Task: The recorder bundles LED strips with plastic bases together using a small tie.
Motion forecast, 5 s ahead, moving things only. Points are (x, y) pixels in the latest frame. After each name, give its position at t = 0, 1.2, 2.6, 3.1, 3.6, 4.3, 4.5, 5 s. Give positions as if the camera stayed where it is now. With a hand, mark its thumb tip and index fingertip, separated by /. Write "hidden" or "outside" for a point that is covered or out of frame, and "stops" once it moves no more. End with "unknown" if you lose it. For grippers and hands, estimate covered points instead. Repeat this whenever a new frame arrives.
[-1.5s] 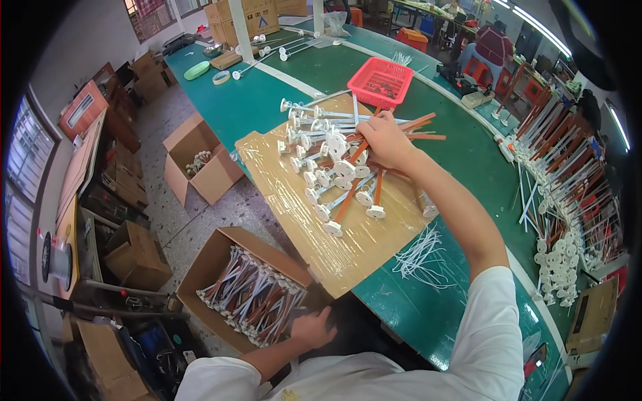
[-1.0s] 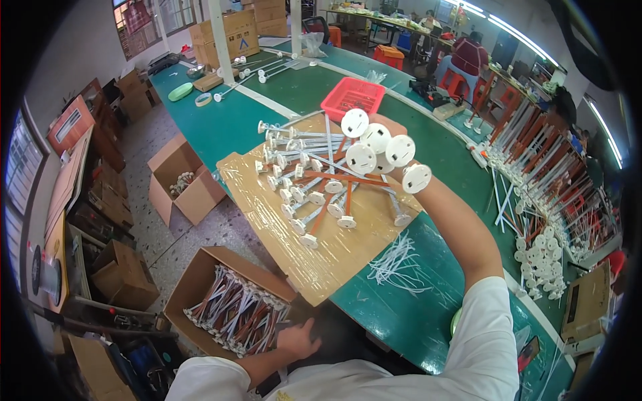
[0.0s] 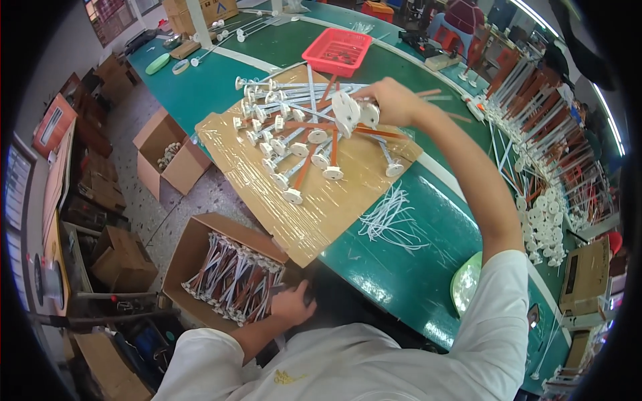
bundle of LED strips with white bases: (379, 108) (497, 192) (518, 207) (494, 216) (499, 220) (517, 213) (478, 231) (507, 173)
small handful of LED strips with white bases: hidden hidden (320, 115) (323, 95) (337, 122) (374, 123) (418, 184) (554, 263)
left hand: (314, 302)/(306, 282) (351, 320)/(351, 307) (524, 207)/(523, 191) (531, 215)/(531, 196) (542, 217)/(543, 200) (536, 213)/(532, 214) (532, 198)/(533, 195) (526, 184)/(521, 192)
right hand: (369, 116)/(356, 104) (497, 196)/(499, 199) (329, 132)/(313, 112) (336, 109)/(330, 107) (333, 128)/(328, 125) (369, 129)/(372, 117) (425, 177)/(436, 139) (529, 291)/(537, 285)

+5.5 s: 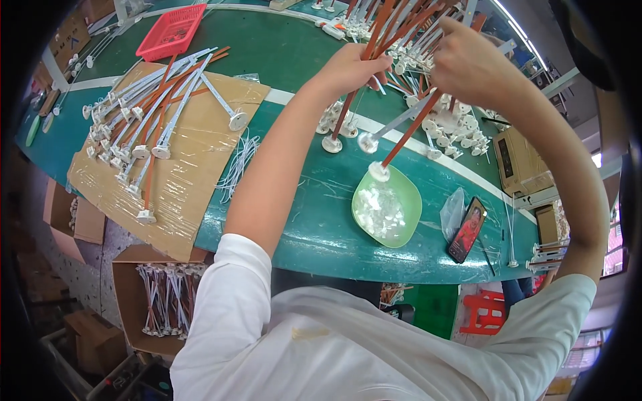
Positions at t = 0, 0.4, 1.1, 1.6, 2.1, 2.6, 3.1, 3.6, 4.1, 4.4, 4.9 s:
bundle of LED strips with white bases: (363, 68) (363, 63) (376, 80) (381, 71) (380, 80) (388, 76) (385, 83) (381, 78) (417, 90) (482, 131) (489, 149)
small handful of LED strips with white bases: (436, 88) (416, 84) hidden hidden hidden hidden hidden hidden hidden hidden hidden
left hand: (393, 59)/(389, 69) (391, 60)/(385, 67) (400, 97)/(391, 80) (400, 84)/(389, 73) (405, 90)/(392, 78) (413, 84)/(399, 81) (410, 79)/(400, 84) (410, 63)/(393, 87) (466, 82)/(456, 66) (455, 85)/(437, 32) (473, 167)/(485, 111)
right hand: (451, 75)/(460, 78) (431, 69)/(438, 72) (414, 72)/(413, 71) (446, 45)/(453, 37) (374, 118)/(397, 82) (481, 119)/(489, 100) (482, 131)/(489, 108) (447, 111)/(453, 93) (387, 106)/(398, 62) (510, 114)/(509, 131) (505, 109)/(503, 135)

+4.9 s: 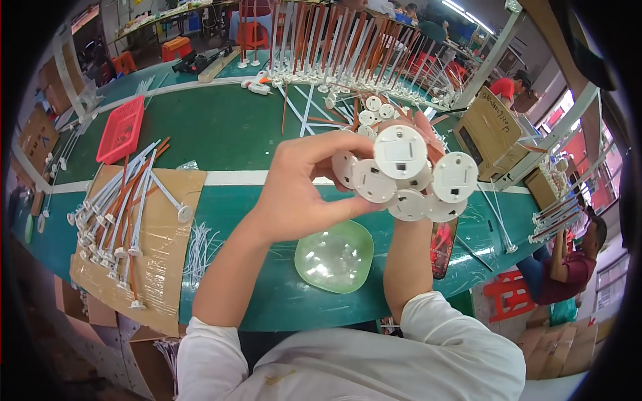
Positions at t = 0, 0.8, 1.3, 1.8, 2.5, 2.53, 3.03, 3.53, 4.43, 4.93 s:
bundle of LED strips with white bases: (406, 172) (381, 179) (370, 174) (372, 166) (366, 125) (362, 118) (299, 130) (295, 132) (309, 123) (156, 165)
left hand: (377, 208)/(376, 139) (355, 168)/(349, 153) (318, 141)/(326, 169) (334, 138)/(326, 129) (317, 156)/(283, 82) (310, 155)/(277, 84) (304, 171)/(301, 128) (322, 138)/(310, 125) (311, 102)/(325, 102) (90, 129)/(120, 117)
right hand: (422, 113)/(428, 144) (389, 115)/(393, 147) (387, 117)/(388, 152) (390, 117)/(387, 147) (377, 92)/(380, 102) (359, 90)/(364, 99) (272, 117)/(291, 102) (270, 63)/(287, 78) (316, 17)/(314, 52) (245, 58)/(253, 60)

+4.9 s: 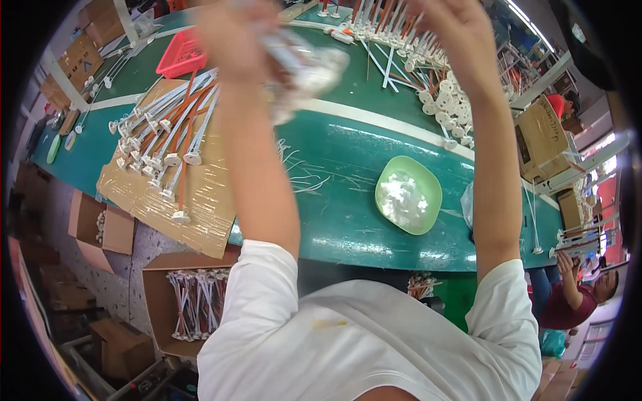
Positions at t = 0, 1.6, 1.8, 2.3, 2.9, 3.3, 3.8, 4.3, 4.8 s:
bundle of LED strips with white bases: (271, 50) (491, 106) (478, 95) (500, 88) (479, 76) (518, 99) (491, 85) (468, 56) (481, 70)
small white twist tie: hidden hidden hidden hidden (493, 100) (482, 109) (470, 97) (464, 71) (464, 80)
left hand: outside (511, 115)/(458, 68) (501, 131)/(447, 83) (494, 112)/(480, 106) (470, 93)/(459, 89) (497, 111)/(498, 118) (480, 85)/(475, 90) (458, 52)/(453, 56) (473, 69)/(460, 68)
right hand: outside (530, 121)/(542, 109) (502, 126)/(516, 109) (493, 136)/(507, 122) (496, 125)/(517, 119) (481, 115)/(491, 113) (463, 107)/(480, 101) (482, 86)/(495, 74) (475, 76)/(458, 88)

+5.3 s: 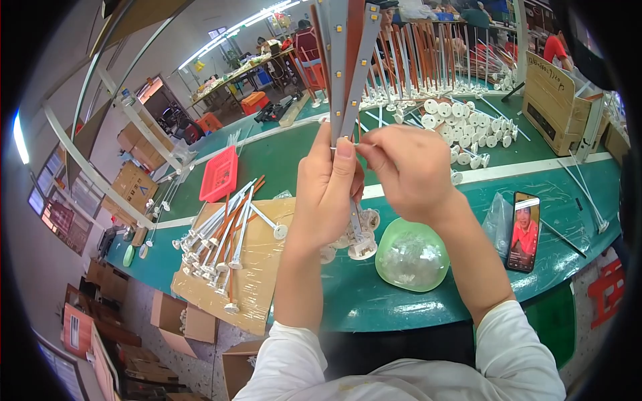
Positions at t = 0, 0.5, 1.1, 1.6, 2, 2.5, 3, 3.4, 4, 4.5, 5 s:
bundle of LED strips with white bases: (343, 135) (335, 132) (232, 294) outside outside outside (257, 378) (261, 380) hidden hidden hidden
small white twist tie: (355, 145) (351, 145) (248, 305) hidden hidden hidden hidden hidden hidden hidden hidden
left hand: (341, 136)/(358, 141) (335, 135)/(352, 140) (234, 307)/(256, 278) (230, 395)/(234, 392) outside/(277, 400) outside (248, 385)/(250, 379) (259, 373)/(266, 378) (221, 334)/(214, 332) (192, 272)/(187, 272) (192, 274)/(192, 276)
right hand: (360, 149)/(365, 143) (377, 148)/(366, 138) (255, 307)/(269, 329) (258, 308)/(247, 306) (292, 266)/(287, 250) (292, 264)/(288, 249) (278, 283)/(285, 260) (281, 283)/(282, 257) (282, 296)/(267, 281) (245, 215)/(235, 209) (237, 231)/(229, 227)

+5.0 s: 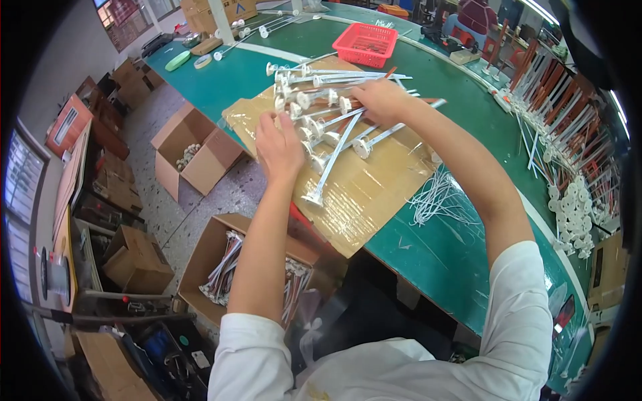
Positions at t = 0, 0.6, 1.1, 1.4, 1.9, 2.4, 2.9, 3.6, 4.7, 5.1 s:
bunch of LED strips with white bases: (369, 102) (397, 105) (397, 93) (398, 81) (516, 81) (541, 153) (528, 155) (517, 156) (407, 120) (451, 131)
left hand: (283, 114)/(274, 116) (284, 112)/(278, 121) (284, 113)/(280, 121) (277, 116)/(270, 120) (274, 111)/(271, 118) (280, 110)/(274, 114) (286, 112)/(277, 122) (293, 118)/(279, 124) (299, 126)/(286, 130) (303, 127)/(290, 134)
right hand: (366, 109)/(360, 98) (389, 113)/(379, 97) (399, 100)/(386, 90) (390, 83)/(384, 70) (506, 84)/(509, 83) (543, 151)/(554, 147) (534, 158)/(531, 152) (518, 163)/(515, 161) (400, 143)/(389, 133) (450, 142)/(448, 135)

